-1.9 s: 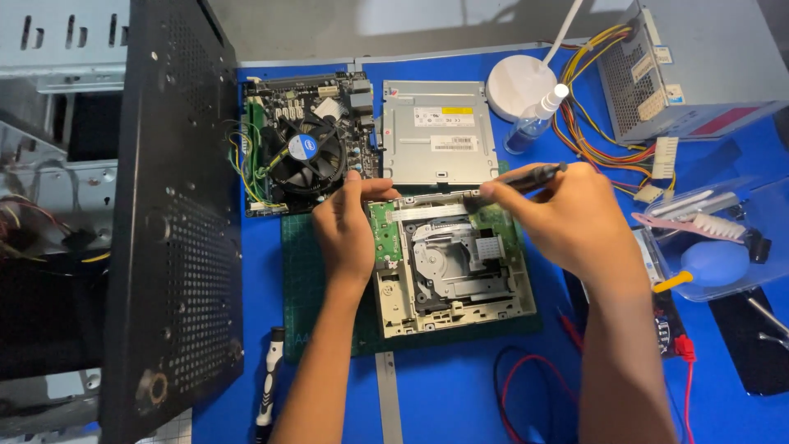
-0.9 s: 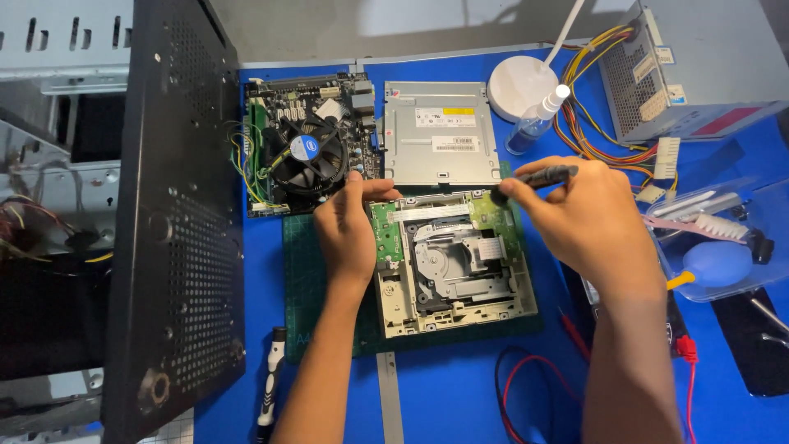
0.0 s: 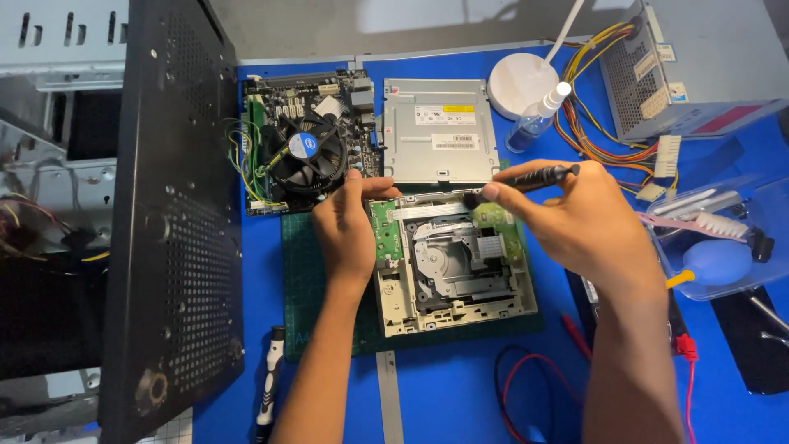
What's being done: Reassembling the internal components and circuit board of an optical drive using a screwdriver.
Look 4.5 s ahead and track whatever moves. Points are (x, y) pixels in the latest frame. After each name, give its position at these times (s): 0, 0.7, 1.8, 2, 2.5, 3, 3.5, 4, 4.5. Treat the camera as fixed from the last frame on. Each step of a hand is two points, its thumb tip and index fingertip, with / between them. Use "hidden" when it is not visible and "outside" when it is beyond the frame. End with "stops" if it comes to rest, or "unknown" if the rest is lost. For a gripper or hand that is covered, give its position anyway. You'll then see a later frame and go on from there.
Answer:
small black cleaning brush: (523, 183) (533, 180) (505, 204) (526, 189) (524, 193) (512, 210) (527, 197) (527, 205) (537, 210)
right hand: (485, 186)/(490, 195) (501, 182)/(507, 185) (469, 216)/(477, 215) (496, 195)/(507, 188) (486, 200)/(503, 195) (479, 225)/(484, 221) (503, 201)/(517, 196) (496, 212)/(504, 220) (502, 223)/(514, 237)

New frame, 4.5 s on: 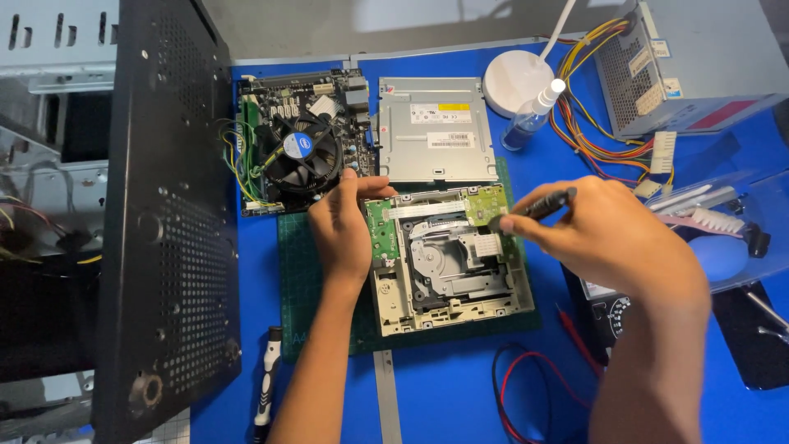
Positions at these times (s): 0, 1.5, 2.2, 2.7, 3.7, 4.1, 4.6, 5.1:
small black cleaning brush: (534, 208) (526, 217) (516, 228) (530, 227) (505, 258) (488, 257) (470, 275) (457, 237)
right hand: (499, 223)/(511, 236) (496, 230)/(513, 247) (485, 242)/(493, 253) (505, 239)/(509, 240) (471, 286)/(479, 288) (466, 279)/(472, 279) (443, 307)/(444, 298) (434, 251)/(426, 239)

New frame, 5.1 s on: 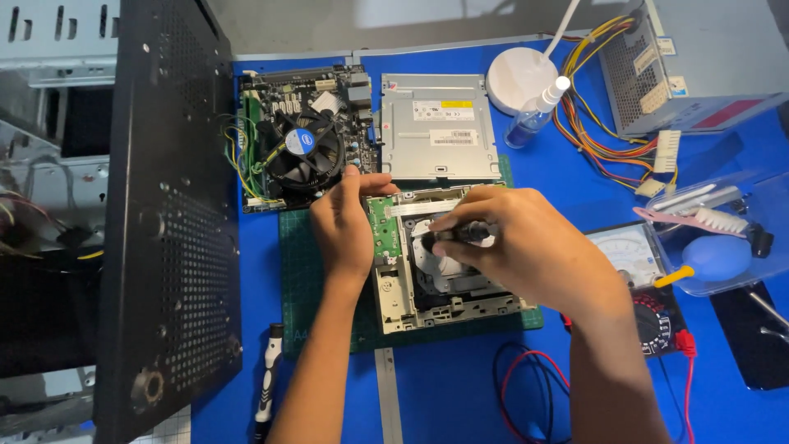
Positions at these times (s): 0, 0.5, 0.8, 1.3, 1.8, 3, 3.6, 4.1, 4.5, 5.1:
small black cleaning brush: (459, 234) (448, 222) (451, 220) (453, 221) (449, 268) (497, 269) (501, 257) (542, 242) (547, 253) (549, 209)
right hand: (436, 248)/(428, 236) (425, 236)/(414, 220) (425, 238)/(421, 222) (423, 237)/(421, 219) (422, 298)/(424, 285) (471, 293)/(498, 302) (472, 284)/(484, 284) (505, 254)/(526, 284) (513, 268)/(531, 299) (510, 221)/(514, 219)

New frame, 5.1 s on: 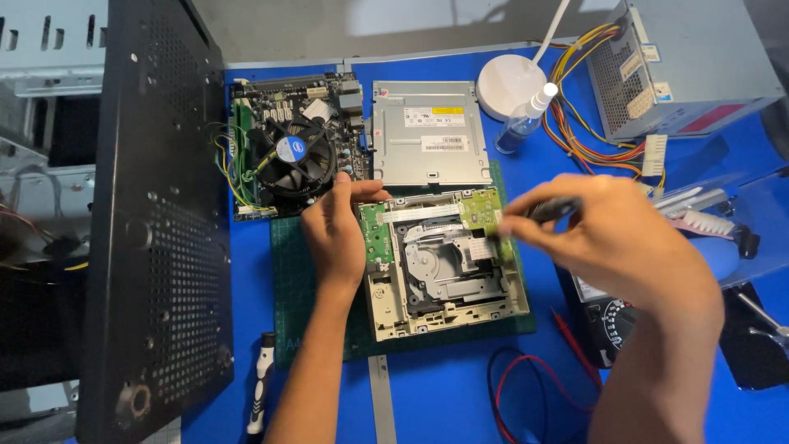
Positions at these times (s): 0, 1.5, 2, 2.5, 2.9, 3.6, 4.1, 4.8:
small black cleaning brush: (538, 215) (518, 190) (508, 184) (508, 197) (506, 204) (524, 188) (501, 199) (498, 197)
right hand: (499, 227)/(503, 225) (484, 198)/(491, 188) (478, 188)/(485, 177) (474, 206)/(482, 205) (478, 210)/(480, 210) (488, 195)/(495, 190) (467, 209)/(472, 211) (466, 202)/(473, 200)

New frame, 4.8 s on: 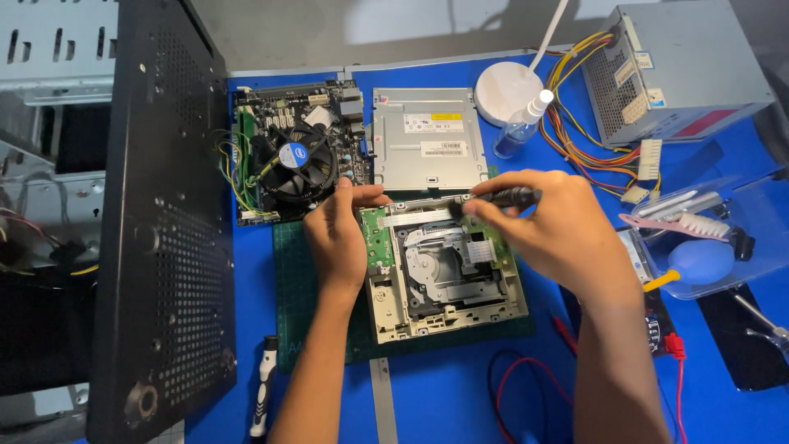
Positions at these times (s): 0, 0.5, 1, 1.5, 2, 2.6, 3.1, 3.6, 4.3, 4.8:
small black cleaning brush: (496, 201) (506, 198) (519, 192) (515, 194) (503, 200) (501, 202) (506, 205) (508, 205) (517, 197) (503, 209)
right hand: (464, 206)/(471, 205) (471, 206)/(477, 207) (485, 195)/(493, 201) (482, 200)/(490, 201) (473, 206)/(474, 215) (472, 207)/(473, 218) (472, 213)/(475, 224) (474, 213)/(474, 223) (487, 204)/(494, 199) (471, 216)/(475, 222)

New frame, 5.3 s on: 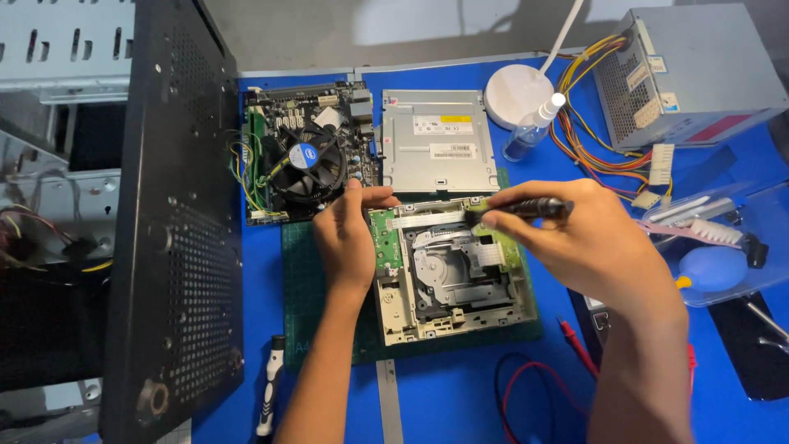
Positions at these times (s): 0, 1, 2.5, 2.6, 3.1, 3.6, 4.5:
small black cleaning brush: (520, 210) (525, 217) (519, 216) (534, 200) (516, 216) (530, 207) (524, 212)
right hand: (484, 218)/(482, 225) (497, 221)/(505, 235) (484, 226)/(482, 232) (509, 204)/(512, 200) (487, 226)/(488, 231) (496, 213)/(501, 218) (499, 219)/(502, 220)

